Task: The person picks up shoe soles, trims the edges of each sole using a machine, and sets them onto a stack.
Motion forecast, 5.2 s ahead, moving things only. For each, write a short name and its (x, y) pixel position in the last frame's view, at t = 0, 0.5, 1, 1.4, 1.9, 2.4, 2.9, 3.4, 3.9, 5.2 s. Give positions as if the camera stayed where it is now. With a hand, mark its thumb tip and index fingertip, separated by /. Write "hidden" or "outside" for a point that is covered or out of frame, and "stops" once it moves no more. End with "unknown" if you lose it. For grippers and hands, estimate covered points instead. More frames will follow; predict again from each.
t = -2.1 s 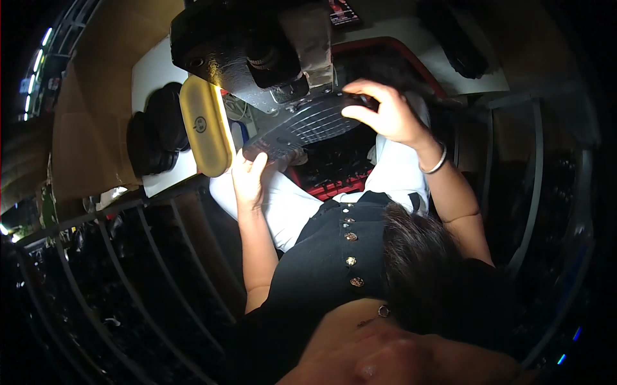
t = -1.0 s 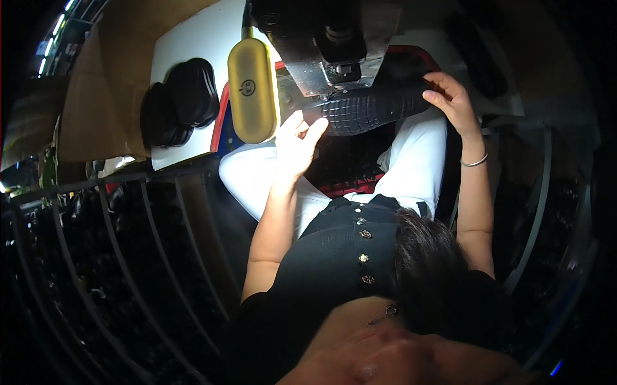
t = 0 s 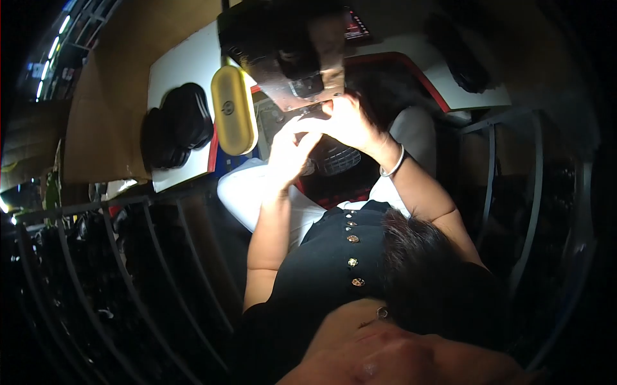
black shoe sole: (330, 146) (189, 113) stops
black shoe sole: (458, 54) (450, 49) (433, 85) (337, 139) (356, 127) (317, 126) (324, 135) (344, 135) (335, 123) (156, 135)
left hand: (321, 137)/(317, 122) (190, 135)/(180, 124) (316, 149)/(310, 133) (339, 131)/(336, 123) (324, 134)/(317, 124) (266, 153)/(257, 130) (323, 140)/(323, 131) (320, 128)/(319, 121) (289, 150)/(282, 154) (165, 154)/(157, 148)
right hand: (306, 129)/(329, 116) (462, 74)/(470, 63) (428, 91)/(437, 74) (346, 171)/(340, 159) (403, 131)/(402, 113) (360, 108)/(363, 74) (319, 121)/(319, 108) (378, 163)/(377, 156) (379, 110)/(378, 92) (460, 76)/(466, 66)

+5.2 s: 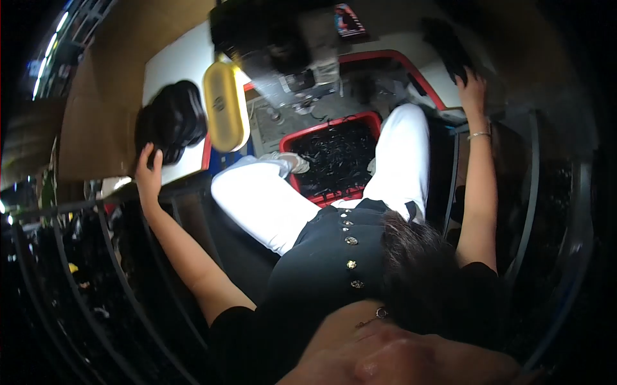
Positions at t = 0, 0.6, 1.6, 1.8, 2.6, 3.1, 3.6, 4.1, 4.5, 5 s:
black shoe sole: (449, 50) (367, 145) (337, 115) (313, 125) (324, 136) (335, 117) (293, 147) (208, 145) (227, 62) (229, 61)
left hand: (158, 152)/(151, 146) (348, 158)/(337, 127) (298, 141)/(290, 132) (271, 152)/(269, 140) (310, 123)/(301, 112) (285, 140)/(279, 140) (265, 171)/(265, 161) (202, 147)/(196, 134) (226, 79)/(221, 69) (212, 87)/(209, 76)
right hand: (457, 75)/(464, 65) (369, 143)/(370, 123) (391, 101)/(392, 88) (359, 109)/(360, 93) (350, 166)/(347, 159) (382, 94)/(381, 80) (310, 123)/(331, 116) (339, 121)/(343, 107) (360, 136)/(362, 131) (422, 108)/(421, 107)

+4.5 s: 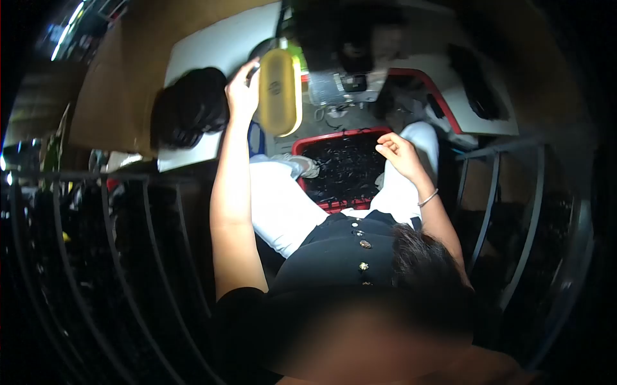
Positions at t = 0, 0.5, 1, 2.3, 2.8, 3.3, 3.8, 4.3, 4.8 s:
black shoe sole: (473, 82) (473, 82) (472, 84) (353, 145) (383, 132) (358, 154) (358, 149) (356, 124) (331, 139)
stack of black shoe soles: (191, 107) (191, 106) (166, 123) (177, 118) stops
left hand: (260, 72)/(256, 61) (241, 78)/(239, 67) (201, 99)/(203, 92) (354, 131)/(352, 127) (354, 136)/(351, 123) (361, 149)/(341, 125) (342, 138)/(334, 133) (310, 146)/(305, 131) (306, 168)/(308, 155)
right hand: (379, 148)/(381, 144) (440, 130)/(440, 128) (479, 111)/(487, 104) (352, 183)/(349, 174) (426, 141)/(427, 122) (360, 198)/(355, 184) (383, 185)/(381, 175) (410, 112)/(417, 96) (347, 127)/(362, 121)

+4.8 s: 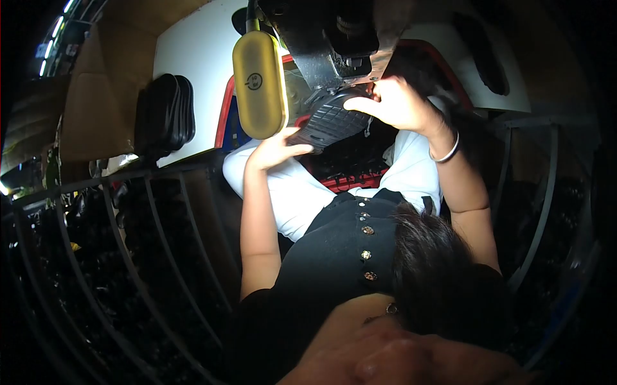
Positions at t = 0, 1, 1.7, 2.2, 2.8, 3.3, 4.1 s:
black shoe sole: (333, 121) (364, 108) (351, 132) (215, 55) stops
black shoe sole: (481, 54) (481, 54) (481, 54) (479, 51) (407, 124) (361, 128) (354, 107)
left hand: (309, 151)/(310, 137) (311, 129)/(310, 121) (347, 133)/(342, 119) (210, 75)/(201, 64) (391, 144)/(378, 113) (363, 113)/(357, 107) (299, 128)/(294, 113)
right hand: (350, 108)/(366, 100) (413, 97)/(411, 83) (323, 117)/(343, 88) (483, 82)/(494, 71) (412, 113)/(420, 100) (364, 170)/(359, 160) (408, 89)/(413, 70)

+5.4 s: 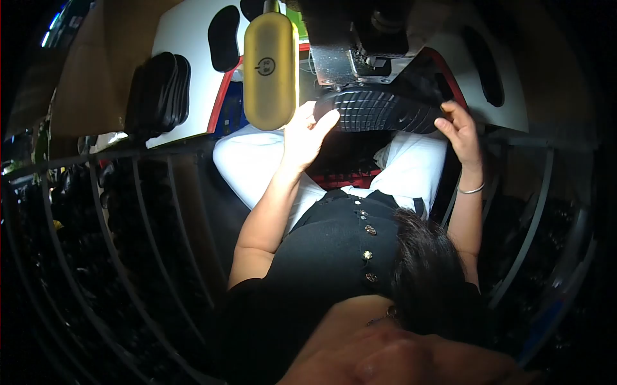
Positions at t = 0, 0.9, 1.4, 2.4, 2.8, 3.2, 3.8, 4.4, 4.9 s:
black shoe sole: (380, 110) (348, 127) (217, 31) (222, 37) stops
black shoe sole: (484, 65) (484, 65) (486, 71) (368, 123) (369, 119) (360, 125) (363, 105) (349, 116) (383, 108)
left hand: (335, 116)/(332, 110) (347, 119)/(343, 98) (207, 61)/(206, 47) (366, 121)/(361, 105) (360, 112)/(357, 102) (348, 115)/(349, 105) (307, 130)/(305, 116) (357, 110)/(347, 83) (343, 114)/(335, 102)
right hand: (437, 122)/(439, 109) (334, 101)/(351, 98) (472, 97)/(489, 89) (365, 156)/(356, 147) (373, 159)/(368, 150) (369, 167)/(365, 160) (412, 101)/(416, 86) (348, 100)/(348, 78) (441, 107)/(440, 96)

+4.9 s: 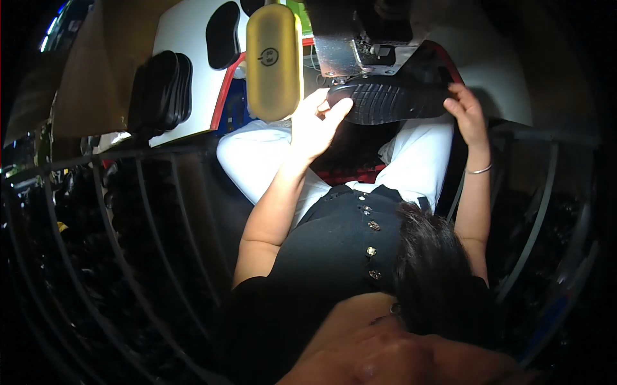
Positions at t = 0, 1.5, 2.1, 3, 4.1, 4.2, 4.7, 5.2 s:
black shoe sole: (388, 101) hidden hidden hidden (225, 26) stops
bundle of black shoe soles: hidden hidden hidden (492, 2) (497, 52) stops
black shoe sole: hidden hidden hidden hidden (473, 115) (402, 133) (365, 118) (376, 100)
left hand: (347, 108)/(339, 96) (246, 43)/(243, 35) (275, 137)/(268, 131) (279, 127)/(275, 128) (377, 145)/(369, 114) (401, 152)/(394, 116) (354, 107)/(349, 100) (320, 116)/(315, 112)
right hand: (446, 101)/(444, 89) (401, 11)/(408, 1) (498, 16)/(515, 14) (480, 14)/(503, 13) (466, 115)/(478, 100) (408, 136)/(413, 118) (385, 159)/(384, 145) (438, 84)/(444, 75)

